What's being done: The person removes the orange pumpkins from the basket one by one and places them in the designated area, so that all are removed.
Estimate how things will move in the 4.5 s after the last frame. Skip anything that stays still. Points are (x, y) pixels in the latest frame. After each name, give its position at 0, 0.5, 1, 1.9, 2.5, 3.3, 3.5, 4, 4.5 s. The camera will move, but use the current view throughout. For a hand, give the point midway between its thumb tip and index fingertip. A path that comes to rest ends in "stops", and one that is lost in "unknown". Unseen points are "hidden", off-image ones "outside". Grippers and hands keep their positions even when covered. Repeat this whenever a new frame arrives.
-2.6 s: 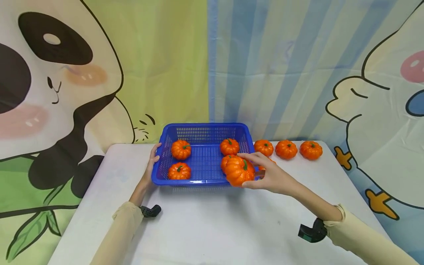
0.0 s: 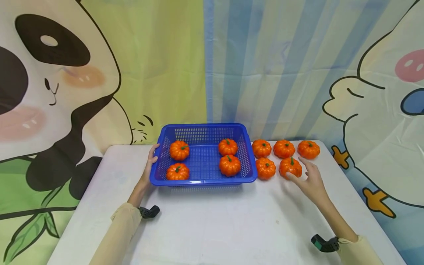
orange toy pumpkin: (180, 151) (180, 151) (180, 151) (180, 151) (180, 151) (179, 153) (180, 152) (180, 151) (189, 149)
right hand: (292, 166) (269, 179) (254, 189) (229, 187) (192, 140) (175, 150) (175, 150) (177, 149) (188, 148)

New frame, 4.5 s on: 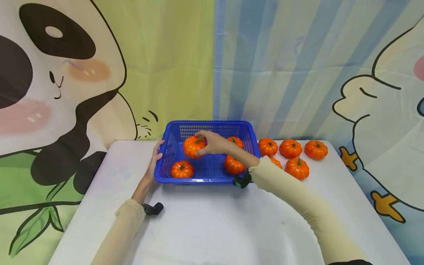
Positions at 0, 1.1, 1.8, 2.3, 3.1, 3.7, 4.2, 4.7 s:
orange toy pumpkin: (195, 147) (255, 187) (312, 175) (325, 174) (323, 171) stops
right hand: (193, 146) (255, 187) (312, 173) (328, 172) (330, 169) (321, 161) (290, 168) (274, 174)

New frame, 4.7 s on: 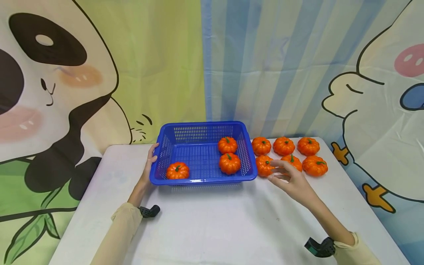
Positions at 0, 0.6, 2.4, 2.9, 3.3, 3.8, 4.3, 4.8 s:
orange toy pumpkin: (230, 163) (230, 163) hidden (254, 172) (272, 179) (275, 188) (272, 188) (270, 186)
right hand: (267, 171) (242, 167) unknown

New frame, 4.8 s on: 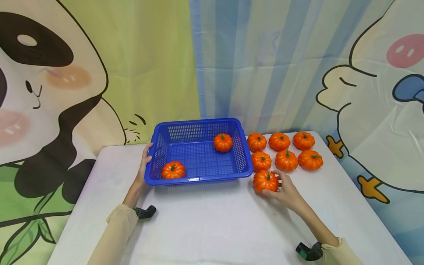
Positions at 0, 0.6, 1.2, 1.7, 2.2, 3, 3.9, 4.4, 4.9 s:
orange toy pumpkin: (173, 171) (173, 171) (173, 171) (173, 171) (173, 171) (173, 171) (173, 171) (173, 171) (185, 159)
right hand: (267, 181) (266, 183) (268, 178) (257, 186) (240, 194) (202, 186) (169, 170) (168, 171) (181, 158)

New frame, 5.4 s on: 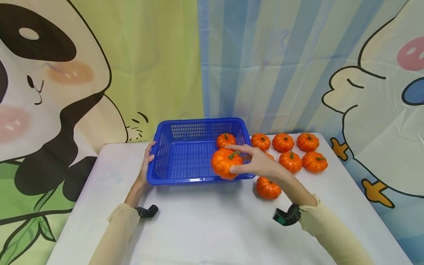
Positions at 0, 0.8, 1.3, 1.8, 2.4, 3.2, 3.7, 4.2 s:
orange toy pumpkin: (227, 163) (278, 192) (294, 186) stops
right hand: (226, 158) (278, 185) (294, 182) (303, 184) (300, 184) (301, 177) (283, 182) (270, 190)

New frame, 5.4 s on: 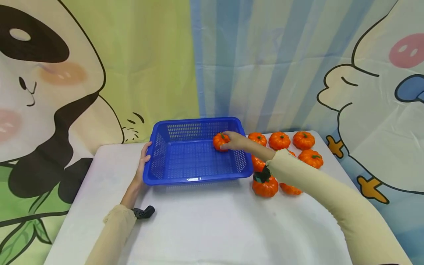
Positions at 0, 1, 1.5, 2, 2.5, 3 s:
orange toy pumpkin: (222, 142) (221, 141) (219, 136) (255, 156) (281, 170) (324, 181)
right hand: (220, 142) (215, 139) (216, 134) (254, 152) (284, 168) (329, 181)

